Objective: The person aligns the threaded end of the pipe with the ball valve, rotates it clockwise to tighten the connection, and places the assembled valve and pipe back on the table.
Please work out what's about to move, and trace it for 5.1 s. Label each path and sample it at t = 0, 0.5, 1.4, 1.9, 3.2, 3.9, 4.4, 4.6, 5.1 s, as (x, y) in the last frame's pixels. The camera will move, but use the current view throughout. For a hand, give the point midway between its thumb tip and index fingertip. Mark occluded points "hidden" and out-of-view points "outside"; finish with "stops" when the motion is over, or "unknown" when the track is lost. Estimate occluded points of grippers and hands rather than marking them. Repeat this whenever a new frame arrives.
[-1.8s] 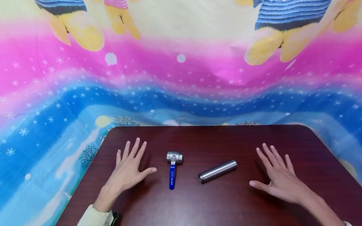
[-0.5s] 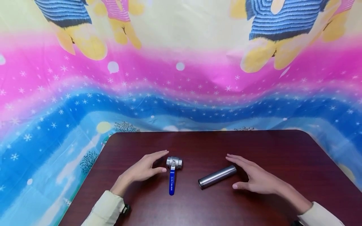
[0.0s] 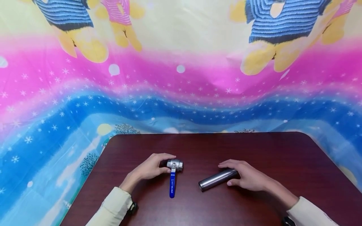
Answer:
steel ball valve with blue handle: (174, 169) (173, 170) (170, 165) (168, 158) (183, 147) stops
threaded steel pipe: (218, 180) (218, 178) (225, 169) (235, 154) (216, 145) (215, 144) stops
left hand: (175, 164) (177, 163) (172, 160) (170, 153) (185, 143) stops
right hand: (225, 175) (223, 176) (230, 167) (240, 154) (224, 144) (222, 142) (222, 142) (222, 142) (222, 145)

